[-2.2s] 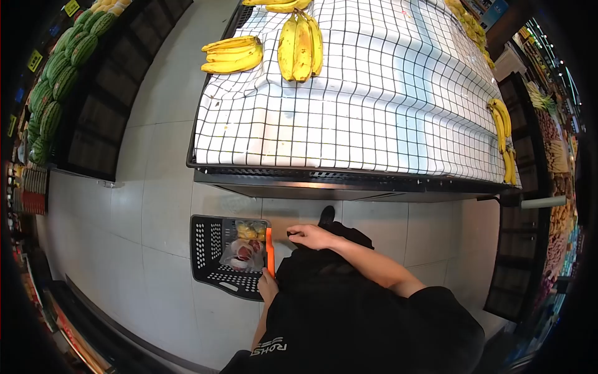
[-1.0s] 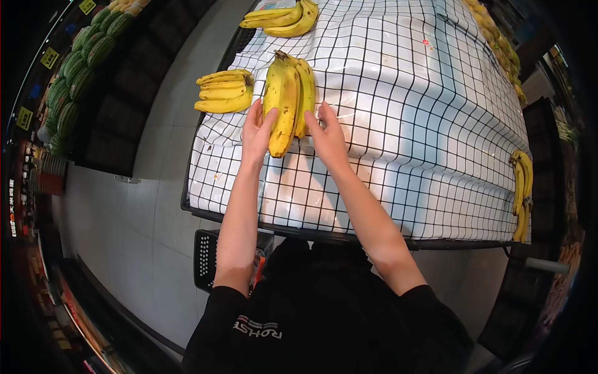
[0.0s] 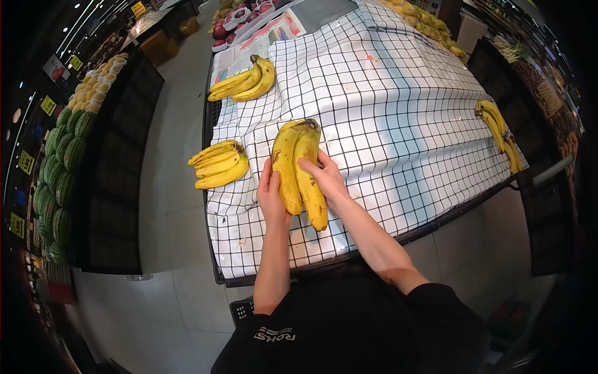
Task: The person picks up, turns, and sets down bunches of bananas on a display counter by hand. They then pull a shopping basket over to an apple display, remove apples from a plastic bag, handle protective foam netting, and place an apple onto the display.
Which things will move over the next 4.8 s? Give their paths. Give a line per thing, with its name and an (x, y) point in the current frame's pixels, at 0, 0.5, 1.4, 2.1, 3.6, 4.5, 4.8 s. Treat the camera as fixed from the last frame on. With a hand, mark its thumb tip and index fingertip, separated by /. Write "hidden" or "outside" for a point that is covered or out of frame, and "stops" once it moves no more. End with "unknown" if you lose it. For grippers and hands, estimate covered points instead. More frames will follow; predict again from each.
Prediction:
spotted yellow-green banana bunch: (299, 168) (311, 199) (361, 229) (445, 200) (461, 180) stops
left hand: (276, 173)/(272, 159) (285, 202)/(295, 186) (341, 235)/(343, 223) (443, 205)/(430, 196) (455, 187)/(444, 175) (432, 217)/(427, 209) (400, 234)/(397, 229)
right hand: (302, 159)/(304, 149) (319, 189)/(320, 171) (372, 221)/(365, 212) (453, 191)/(446, 180) (469, 177)/(467, 166) (484, 180)/(482, 176) (444, 202)/(441, 196)

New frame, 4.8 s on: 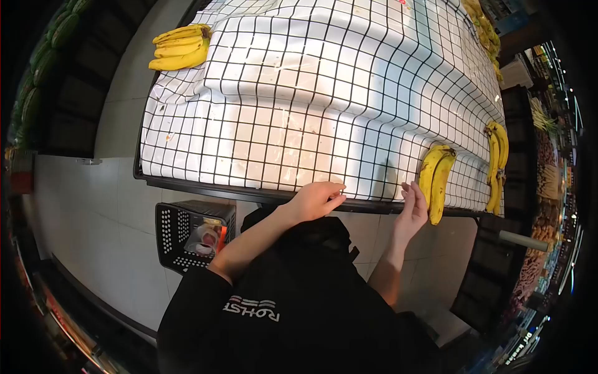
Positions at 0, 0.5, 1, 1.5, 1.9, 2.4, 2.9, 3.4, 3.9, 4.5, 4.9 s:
black shopping basket with orange handle: (194, 236) (194, 236) (194, 236) (194, 236) (198, 238) (202, 233) (189, 226) (173, 216) (161, 205) (149, 180) (148, 166)
left hand: (343, 199)/(343, 191) (321, 192)/(322, 190) (322, 192)/(322, 190) (227, 261)/(221, 256) (212, 298)/(214, 299) (208, 292)/(214, 296) (185, 289)/(190, 292) (158, 277)/(160, 280) (129, 262)/(130, 265) (103, 229)/(104, 231) (94, 208)/(96, 211)
right hand: (412, 192)/(411, 182) (322, 175)/(319, 172) (321, 181)/(318, 177) (261, 235)/(259, 225) (226, 284)/(208, 274) (216, 274)/(211, 273) (195, 271)/(193, 271) (166, 266)/(167, 264) (142, 255)/(142, 254) (115, 229)/(114, 227) (106, 206)/(103, 200)

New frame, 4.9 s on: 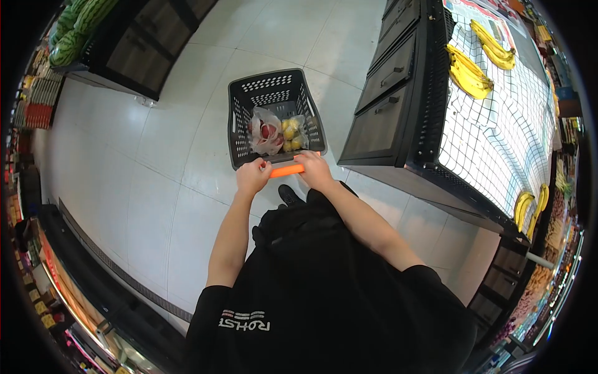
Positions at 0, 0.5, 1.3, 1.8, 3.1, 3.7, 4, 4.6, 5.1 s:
wide bright yellow banana bunch: (468, 73) (468, 73) (468, 73) (468, 73) (467, 76) (469, 72) (476, 66) (461, 74) (463, 90)
black shopping basket with orange handle: (276, 120) (279, 94) (295, 71) (299, 65) hidden hidden hidden hidden (291, 67)
left hand: (270, 163)/(264, 167) (258, 126)/(252, 132) (291, 86)/(283, 92) (292, 75)/(284, 80) (473, 68)/(472, 71) (470, 64)/(473, 68) (475, 57)/(479, 60) (461, 63)/(461, 69) (461, 77)/(462, 79)
right hand: (302, 165)/(298, 157) (291, 140)/(285, 131) (325, 94)/(327, 89) (361, 79)/(363, 77) (471, 81)/(466, 96) (472, 74)/(479, 88) (482, 69)/(490, 84) (475, 82)/(476, 98) (477, 106)/(481, 112)

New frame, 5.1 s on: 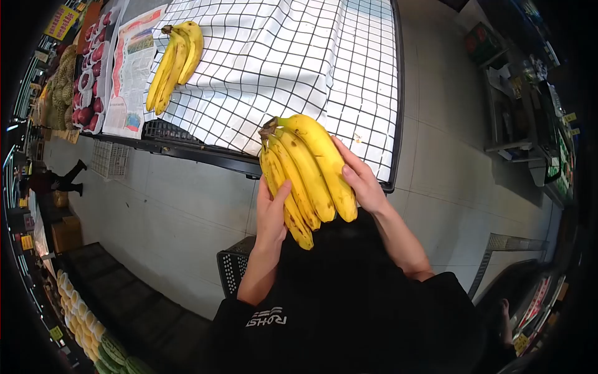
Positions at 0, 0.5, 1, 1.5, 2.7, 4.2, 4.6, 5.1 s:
wide bright yellow banana bunch: (306, 176) (331, 197) (302, 216) (273, 219) (250, 227) (289, 211) (337, 193) (405, 159)
left hand: (287, 181)/(280, 165) (314, 213)/(302, 199) (268, 247)/(274, 222) (237, 246)/(247, 223) (218, 250)/(230, 227) (253, 220)/(272, 206) (303, 198)/(313, 186) (382, 171)/(384, 160)
right hand: (339, 168)/(333, 140) (365, 176)/(342, 155) (340, 209)/(308, 177) (294, 215)/(273, 182) (256, 207)/(247, 193) (310, 192)/(299, 177) (372, 169)/(352, 162) (430, 133)/(414, 132)

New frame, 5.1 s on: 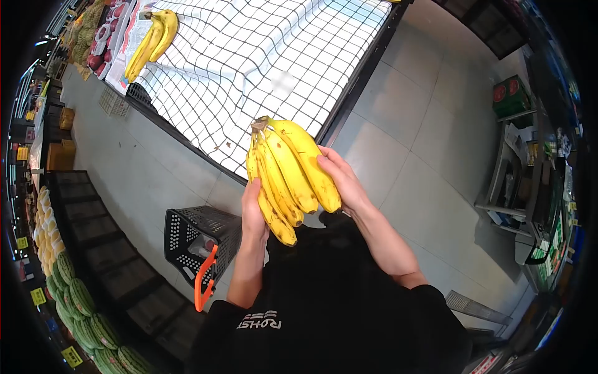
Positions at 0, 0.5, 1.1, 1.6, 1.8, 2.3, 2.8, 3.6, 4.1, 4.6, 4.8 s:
wide bright yellow banana bunch: (289, 176) (330, 153) (339, 63) (336, 51) (338, 41) (335, 35) (332, 38) stops
left hand: (254, 180)/(270, 170) (301, 158)/(305, 150) (321, 63)/(317, 62) (322, 51)/(312, 52) (326, 38)/(313, 38) (317, 31)/(305, 36) (313, 35)/(302, 40) (320, 110)/(309, 109) (324, 271)/(323, 265) (311, 289)/(312, 284) (271, 284)/(274, 279)
right hand: (320, 155)/(311, 150) (358, 132)/(344, 125) (357, 51)/(349, 48) (351, 37)/(341, 39) (349, 29)/(339, 31) (344, 27)/(336, 26) (344, 33)/(338, 24) (349, 25)/(342, 21) (279, 182)/(274, 177) (255, 202)/(244, 185) (247, 199)/(236, 183)

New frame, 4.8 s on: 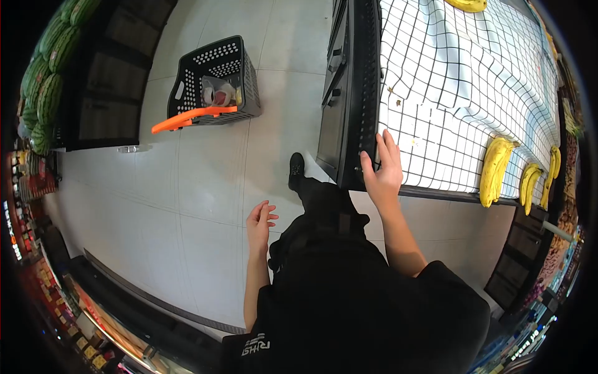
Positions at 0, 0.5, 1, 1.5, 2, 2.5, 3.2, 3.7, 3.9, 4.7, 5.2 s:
long yellow banana bunch: (467, 5) (467, 5) (467, 5) (467, 5) (467, 5) (467, 5) outside outside outside outside outside
left hand: (265, 204)/(266, 201) (276, 131)/(279, 130) (275, 53)/(282, 57) (291, 44)/(299, 47) (372, 2)/(376, 6) outside outside outside outside outside outside
right hand: (367, 153)/(380, 136) (367, 141)/(381, 130) (299, 61)/(308, 56) (317, 37)/(320, 39) (381, 16)/(383, 17) (405, 2)/(408, 7) outside/(467, 0) outside/(474, 11) outside/(472, 8) outside outside

